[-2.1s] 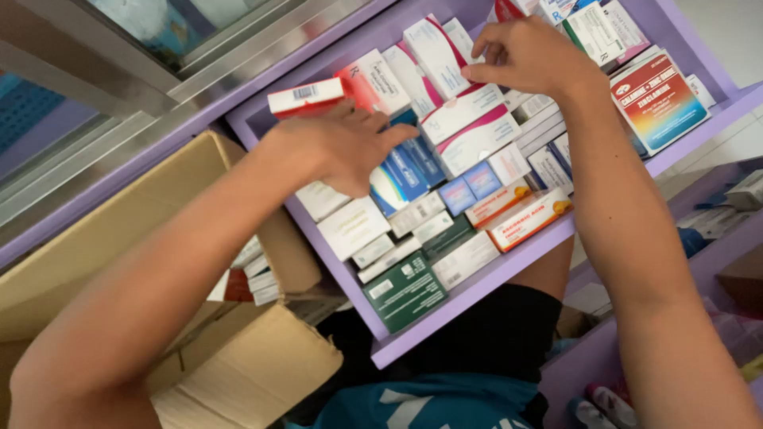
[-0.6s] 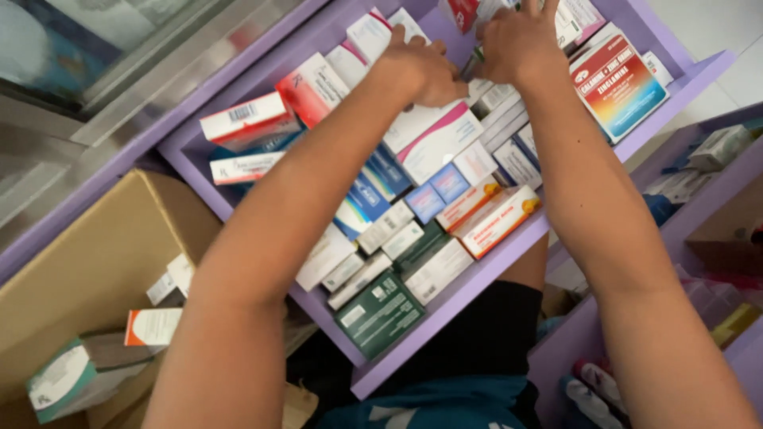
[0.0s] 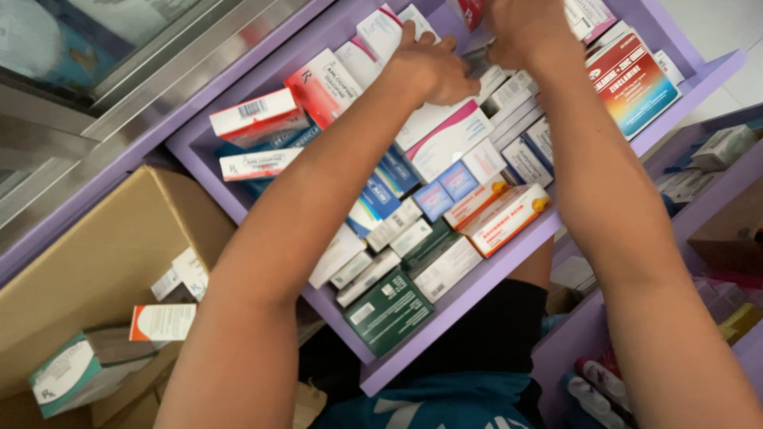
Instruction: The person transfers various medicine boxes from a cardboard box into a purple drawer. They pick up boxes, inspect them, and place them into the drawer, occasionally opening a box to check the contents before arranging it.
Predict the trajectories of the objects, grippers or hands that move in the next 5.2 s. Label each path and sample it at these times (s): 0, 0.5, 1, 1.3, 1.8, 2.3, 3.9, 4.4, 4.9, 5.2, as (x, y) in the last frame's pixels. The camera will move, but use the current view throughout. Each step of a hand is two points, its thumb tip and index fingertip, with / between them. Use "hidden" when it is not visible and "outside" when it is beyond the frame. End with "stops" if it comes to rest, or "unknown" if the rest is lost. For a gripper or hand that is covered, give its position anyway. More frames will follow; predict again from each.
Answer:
bunch of white and green medicine boxes: (479, 60) (490, 16) (457, 16) (465, 11) (469, 31) (475, 50) (462, 23) (449, 29) (456, 29) (383, 103)
left hand: (475, 87)/(461, 79) (483, 44)/(466, 10) (461, 51)/(435, 16) (464, 47)/outside (480, 26)/outside (491, 57)/(484, 25) outside outside/(466, 5) outside/(448, 6) (348, 183)/(314, 50)

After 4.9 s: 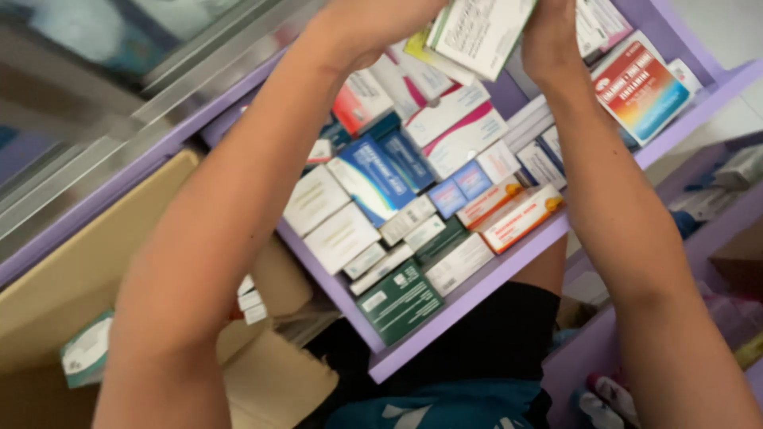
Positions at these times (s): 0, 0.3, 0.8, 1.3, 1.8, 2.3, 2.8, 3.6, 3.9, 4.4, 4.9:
bunch of white and green medicine boxes: (477, 33) (411, 93) (190, 342) (220, 369) stops
red and white Rx box with barcode: (286, 99) (286, 99) (286, 99) (286, 99) (317, 98) (313, 109) (283, 125) (283, 87) (281, 95) (301, 120) (306, 116)
slim red and white Rx box: (320, 151) (320, 151) (320, 151) (320, 151) (320, 151) (316, 138) (293, 147) (285, 156) (285, 156) (298, 150) (306, 141)
red and white Rx medicine box: (361, 100) (361, 100) (361, 100) (361, 100) (361, 100) (361, 100) (361, 100) (361, 100) (349, 96) (327, 88) (335, 77)
left hand: outside/(471, 9) (385, 149)/(359, 32) (129, 423)/(121, 354) (177, 260)/(166, 222) (299, 139)/(278, 94) (299, 107)/(281, 102) (292, 110)/(305, 105) (250, 121)/(206, 68) (255, 110)/(226, 87) (314, 147)/(287, 93) (316, 139)/(292, 84)
right hand: (515, 7)/outside (465, 109)/outside (145, 394)/(117, 358) (171, 267)/(169, 251) (313, 131)/(295, 82) (327, 127)/(324, 104) (321, 135)/(315, 105) (303, 85)/(295, 57) (292, 98)/(284, 76) (325, 86)/(328, 62) (348, 121)/(358, 65)

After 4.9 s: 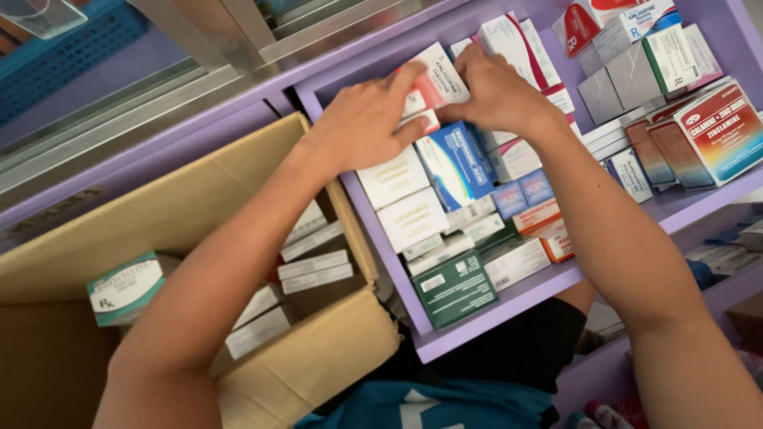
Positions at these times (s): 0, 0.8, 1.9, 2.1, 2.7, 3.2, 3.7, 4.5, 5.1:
red and white Rx box with barcode: (412, 104) (421, 109) (405, 104) (391, 108) (349, 119) stops
slim red and white Rx box: (420, 123) (433, 130) (371, 140) (360, 142) stops
red and white Rx medicine box: (438, 77) (426, 84) hidden hidden (329, 99) stops
white Fenofibrate Fenoblast box: (308, 220) (308, 220) (308, 220) (308, 220) (286, 211) (278, 210) (267, 230) (279, 218) (270, 231)
left hand: (428, 122)/(417, 71) (430, 127)/(420, 62) (419, 115)/(402, 74) (409, 87)/(390, 50) (212, 240)/(215, 234) (230, 262)/(230, 254) (253, 266)/(250, 234) (256, 264)/(244, 210) (254, 261)/(249, 224)
right hand: (441, 119)/(461, 71) (435, 94)/(431, 57) (425, 114)/(410, 91) (416, 98)/(407, 76) (276, 228)/(264, 210) (288, 251)/(272, 253) (259, 235)/(270, 228) (273, 215)/(258, 211) (261, 252)/(259, 223)

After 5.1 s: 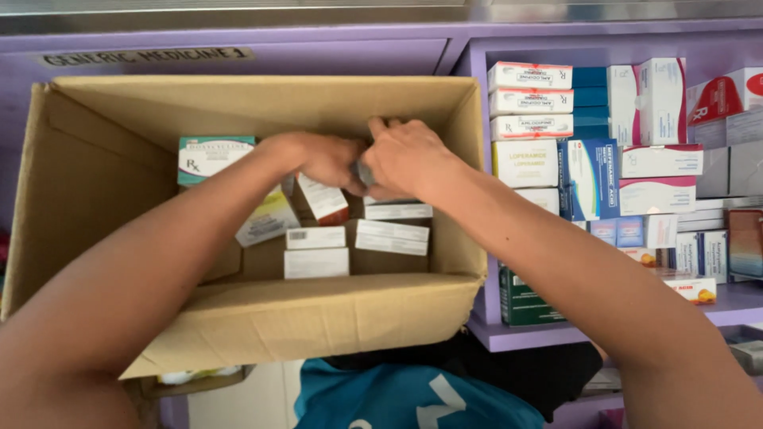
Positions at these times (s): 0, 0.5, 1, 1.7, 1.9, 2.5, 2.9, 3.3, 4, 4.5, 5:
white Fenofibrate Fenoblast box: (381, 181) (398, 202) (400, 192) (664, 84) (684, 70) (679, 64) (665, 67) (678, 76) (676, 98) (670, 103) (650, 57)
left hand: (362, 200)/(362, 168) (416, 222)/(405, 184) (415, 177)/(404, 157) (656, 40)/(641, 27) (676, 100)/(707, 5) (655, 110)/outside (667, 117)/outside (668, 121)/outside (659, 133)/(693, 7) (651, 135)/(686, 16) (668, 3)/outside
right hand: (379, 193)/(385, 168) (392, 156)/(380, 133) (400, 116)/(390, 104) (731, 86)/(714, 30) (709, 83)/(727, 44) (674, 123)/(762, 18) (649, 120)/(743, 37) (668, 126)/outside (684, 104)/(761, 36) (712, 87)/(748, 38) (638, 143)/(732, 33)

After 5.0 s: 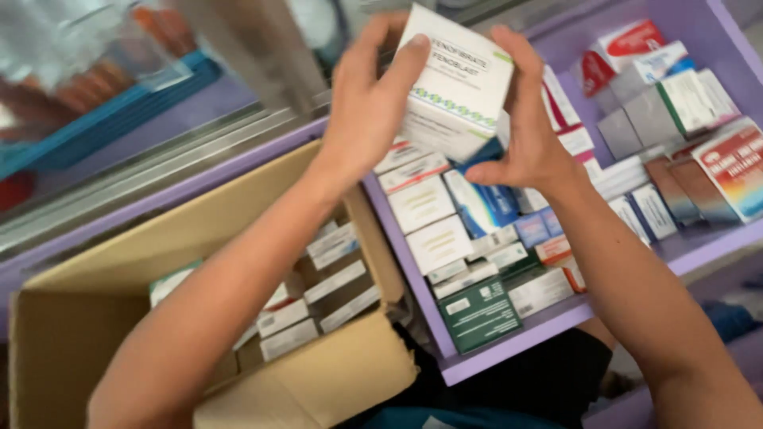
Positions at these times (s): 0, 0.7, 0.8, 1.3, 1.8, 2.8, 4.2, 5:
white Fenofibrate Fenoblast box: (453, 83) (411, 127) (408, 136) (407, 135) (407, 132) (420, 135) (428, 146) (429, 167)
left hand: (425, 50)/(423, 35) (407, 178)/(351, 83) (407, 177)/(353, 87) (434, 187)/(362, 85) (429, 182)/(364, 91) (429, 183)/(384, 112) (439, 201)/(401, 110) (415, 198)/(411, 190)
right hand: (466, 170)/(505, 41) (429, 170)/(432, 81) (429, 173)/(422, 93) (429, 160)/(427, 106) (428, 164)/(427, 109) (458, 147)/(455, 77) (446, 163)/(454, 145) (438, 173)/(445, 152)

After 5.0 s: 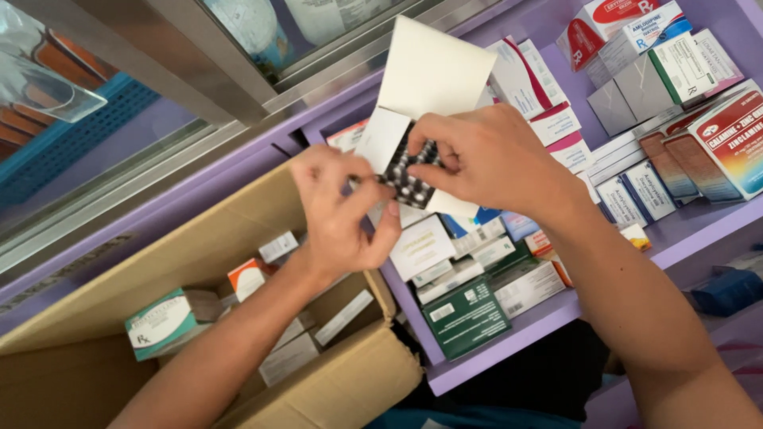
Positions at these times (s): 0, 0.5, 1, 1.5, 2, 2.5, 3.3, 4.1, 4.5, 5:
white Fenofibrate Fenoblast box: (405, 170) (406, 170) (409, 160) (406, 152) (410, 150) (405, 151) (404, 156) stops
left hand: (393, 206)/(387, 198) (396, 202)/(395, 196) (408, 198)/(400, 181) (411, 195)/(403, 176) (411, 189)/(409, 163) (411, 191)/(406, 160) (409, 188)/(406, 167) (413, 187)/(409, 158) (416, 188)/(408, 138) (415, 189)/(409, 148)
right hand: (416, 175)/(421, 152) (415, 171)/(422, 152) (416, 167)/(425, 146) (414, 166)/(423, 147) (423, 151)/(432, 137) (420, 154)/(430, 140) (425, 150)/(432, 138) (424, 142)/(433, 132) (423, 143)/(432, 130) (422, 134)/(432, 118)

